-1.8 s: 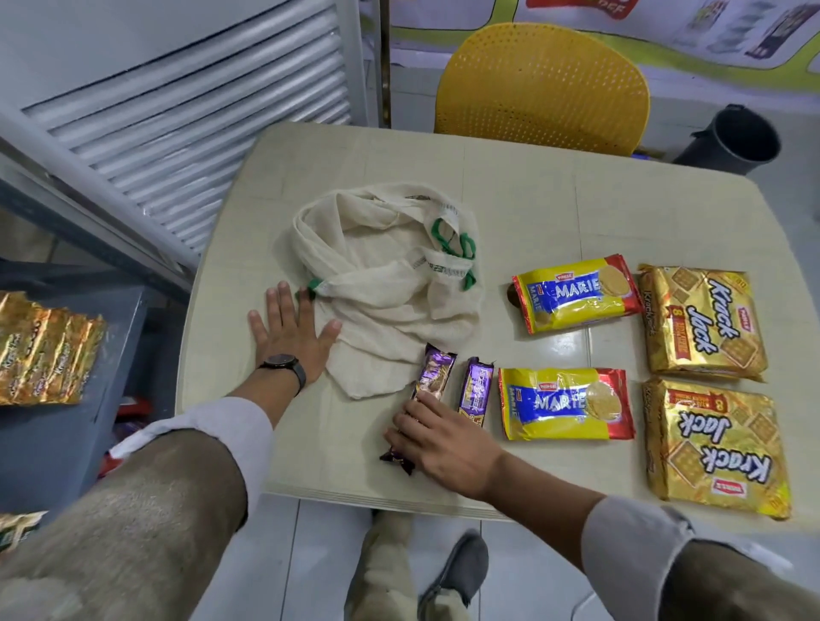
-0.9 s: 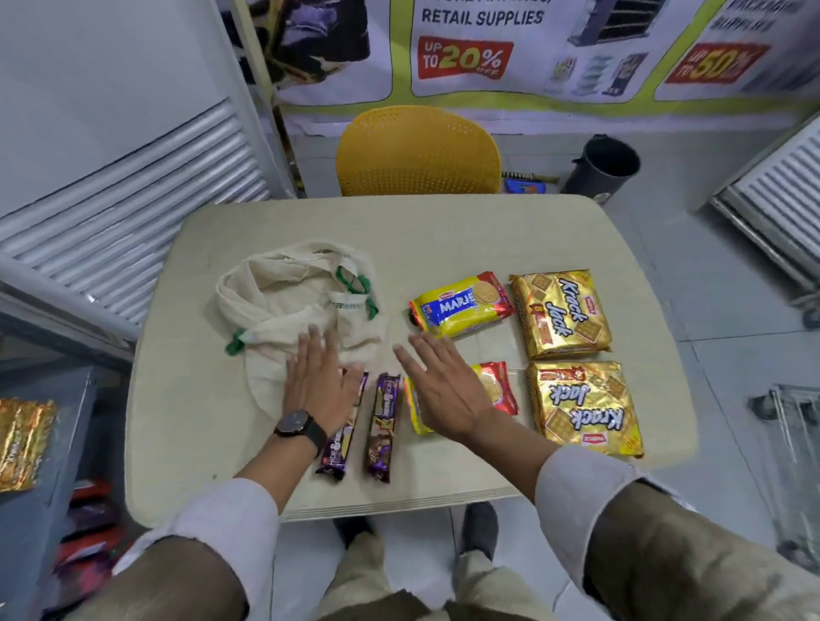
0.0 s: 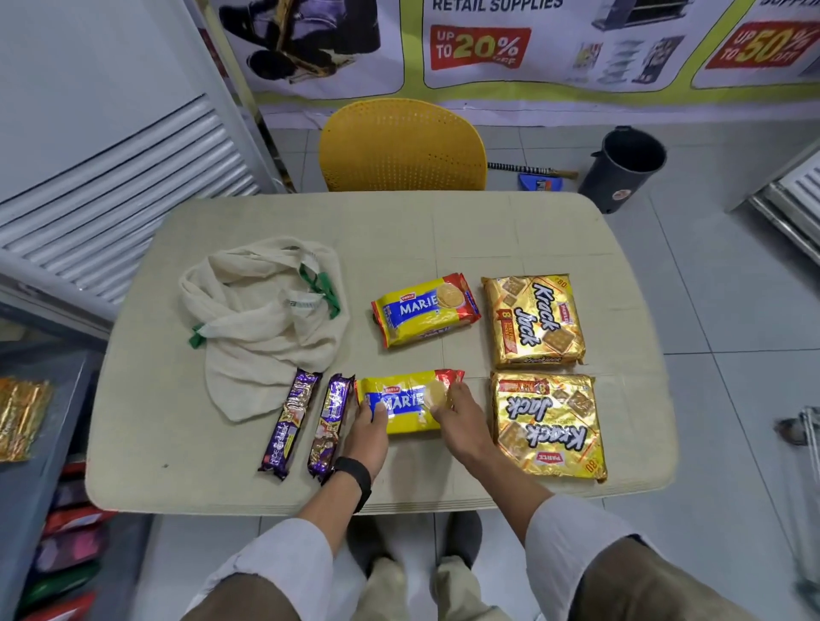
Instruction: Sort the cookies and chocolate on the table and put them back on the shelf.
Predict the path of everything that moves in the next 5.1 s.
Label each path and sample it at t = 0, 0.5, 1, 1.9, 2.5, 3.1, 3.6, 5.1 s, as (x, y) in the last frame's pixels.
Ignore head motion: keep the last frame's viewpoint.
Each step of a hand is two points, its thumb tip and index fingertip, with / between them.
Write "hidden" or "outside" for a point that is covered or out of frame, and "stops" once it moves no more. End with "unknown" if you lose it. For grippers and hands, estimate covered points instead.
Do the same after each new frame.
yellow Marie biscuit pack: (407, 401) (413, 347) (422, 300) (429, 301) stops
gold Krack Jack biscuit pack: (548, 424) (548, 424) (548, 424) (544, 422) (560, 346) (546, 309) stops
purple chocolate snack pack: (331, 426) (331, 426) (331, 426) (331, 426) (331, 426) (331, 426) (331, 426) (287, 413)
left hand: (380, 403)/(369, 396) (377, 346)/(373, 338) (400, 301)/(398, 303) (518, 416)/(506, 415) (528, 341)/(534, 338) (532, 311)/(525, 311) (347, 443)/(313, 449) (287, 481)/(255, 453)
right hand: (437, 408)/(445, 389) (451, 362)/(446, 340) (466, 300)/(455, 281) (593, 437)/(583, 417) (616, 353)/(596, 338) (595, 311)/(587, 304) (402, 386)/(380, 368) (312, 375)/(301, 365)

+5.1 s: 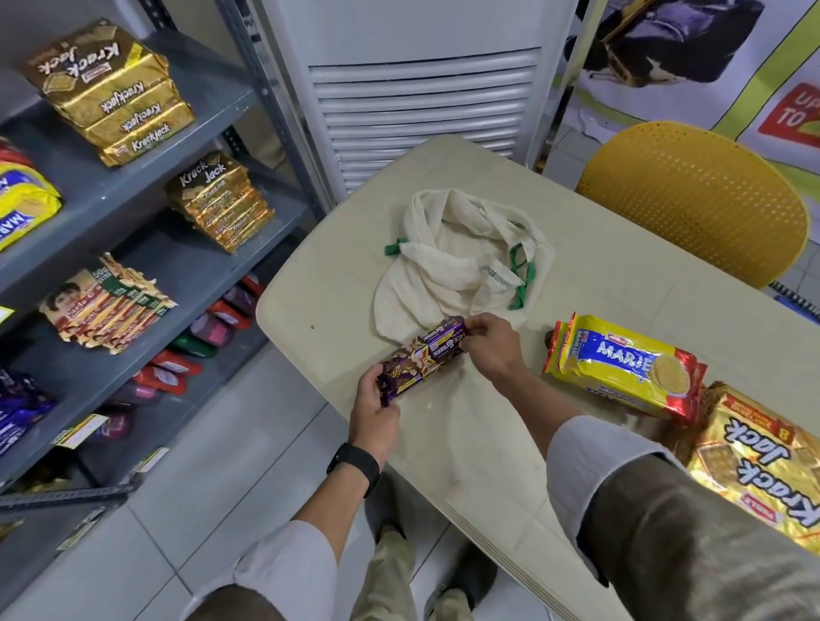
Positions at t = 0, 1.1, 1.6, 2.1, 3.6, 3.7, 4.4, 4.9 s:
gold Krack Jack biscuit pack: (762, 471) (762, 471) (766, 474) (739, 464) (118, 199) (110, 179) (49, 29) (77, 40)
gold Krack Jack biscuit pack: (685, 448) (685, 448) (741, 526) (715, 517) (142, 262) (131, 239) (78, 79) (98, 77)
left hand: (391, 414)/(383, 372) (548, 351)/(551, 320) (745, 482)/(738, 450) (713, 481)/(715, 468) (29, 240)/(55, 241) (26, 218)/(48, 217) outside/(9, 52) outside/(24, 51)
right hand: (468, 346)/(464, 331) (628, 390)/(629, 350) outside outside/(817, 530) (154, 203)/(141, 208) (140, 179)/(137, 192) outside/(63, 3) outside

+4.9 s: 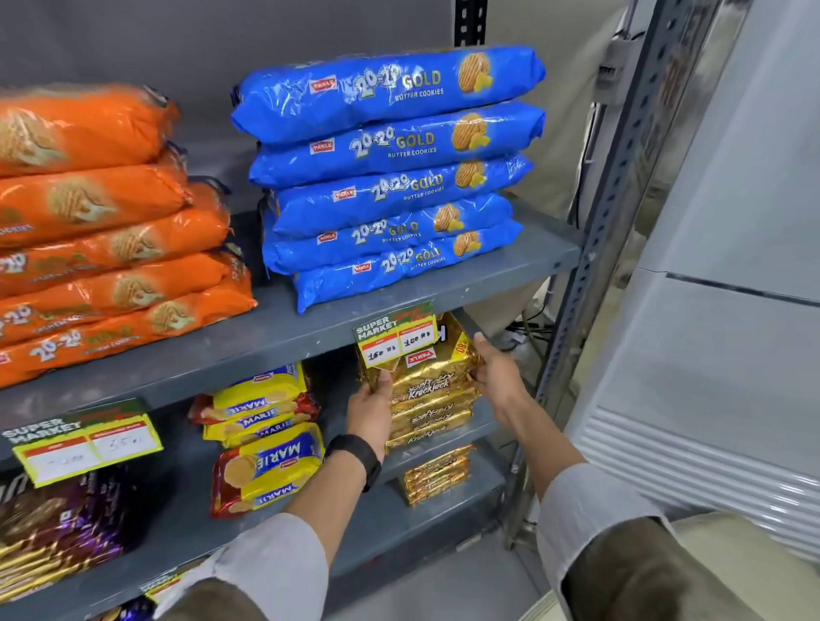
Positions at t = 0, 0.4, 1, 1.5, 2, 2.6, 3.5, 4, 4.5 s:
yellow Marie biscuit pack: outside outside outside outside outside outside (291, 618) (251, 457) (261, 430)
yellow Marie biscuit pack: outside outside outside outside outside outside outside (249, 503) (262, 466)
left hand: (387, 369)/(388, 378) (384, 371)/(375, 374) outside outside outside outside outside (176, 505)/(196, 495) (208, 460)/(216, 464)
right hand: (474, 337)/(458, 355) (484, 339)/(462, 351) outside unknown

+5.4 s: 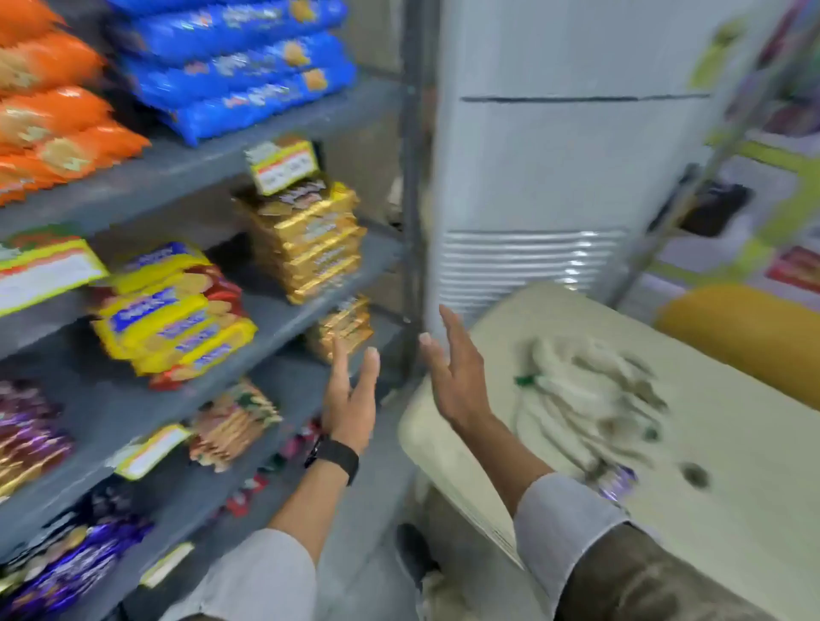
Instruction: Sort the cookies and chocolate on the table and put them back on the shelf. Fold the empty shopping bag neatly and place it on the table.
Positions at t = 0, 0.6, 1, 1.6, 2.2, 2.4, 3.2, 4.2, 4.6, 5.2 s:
purple chocolate snack pack: (616, 487) (616, 487) (608, 513) (596, 495) (228, 455) outside outside outside hidden hidden
purple chocolate snack pack: (614, 479) (614, 479) (600, 504) (589, 483) (212, 436) outside outside outside hidden hidden
left hand: (374, 349)/(338, 327) (585, 513)/(541, 502) (595, 529)/(564, 520) (574, 512)/(566, 503) (146, 487)/(126, 469) outside outside outside (176, 271)/(152, 221) (571, 400)/(559, 375)
right hand: (426, 335)/(439, 310) (666, 500)/(662, 485) (637, 485)/(627, 474) (625, 460)/(613, 456) (276, 381)/(259, 389) outside outside outside (274, 274)/(323, 220) (663, 434)/(688, 421)

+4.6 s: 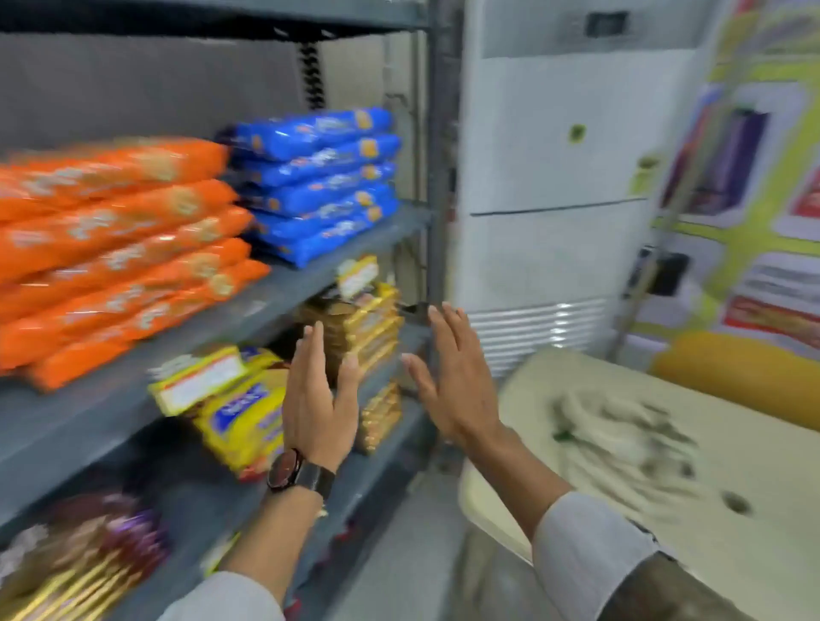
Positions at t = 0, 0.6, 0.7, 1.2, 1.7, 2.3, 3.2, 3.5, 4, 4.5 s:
cream cloth bag with green handles: (624, 451) (624, 451) (624, 451) (632, 449) (640, 422) (671, 409) (705, 369) (759, 338) (696, 493) (702, 490)
left hand: (350, 357)/(317, 324) (614, 441)/(596, 422) (621, 441)/(605, 427) (607, 410)/(606, 398) (606, 385)/(593, 387) (641, 357)/(639, 364) (593, 301)/(597, 309) (638, 268)/(641, 253) (589, 495)/(583, 480) (597, 489)/(596, 478)
right hand: (410, 353)/(436, 311) (698, 459)/(714, 445) (698, 456)/(708, 444) (675, 431)/(688, 436) (716, 395)/(718, 399) (714, 377)/(722, 367) outside outside outside outside

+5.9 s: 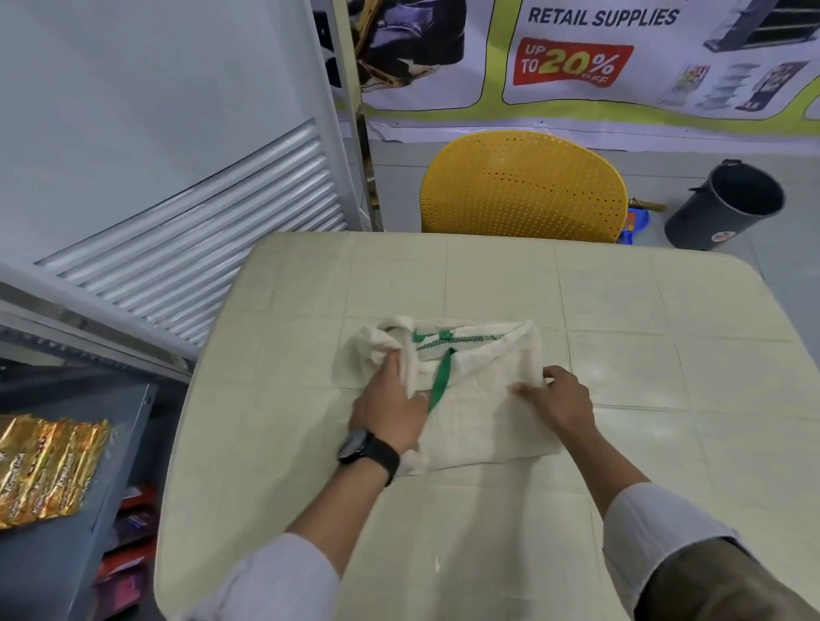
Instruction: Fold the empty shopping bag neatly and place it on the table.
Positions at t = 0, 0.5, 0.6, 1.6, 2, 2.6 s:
cream cloth bag with green handles: (461, 397) (460, 393) (448, 394) (417, 400) (629, 464) (705, 524)
left hand: (427, 397)/(412, 358) (428, 413)/(429, 381) (422, 391)/(425, 374) (392, 379)/(389, 387) (598, 443)/(582, 434) (671, 494)/(630, 475)
right hand: (514, 384)/(535, 377) (515, 374)/(521, 365) (481, 376)/(484, 362) (449, 388)/(461, 397) (676, 459)/(695, 471) (745, 518)/(755, 499)

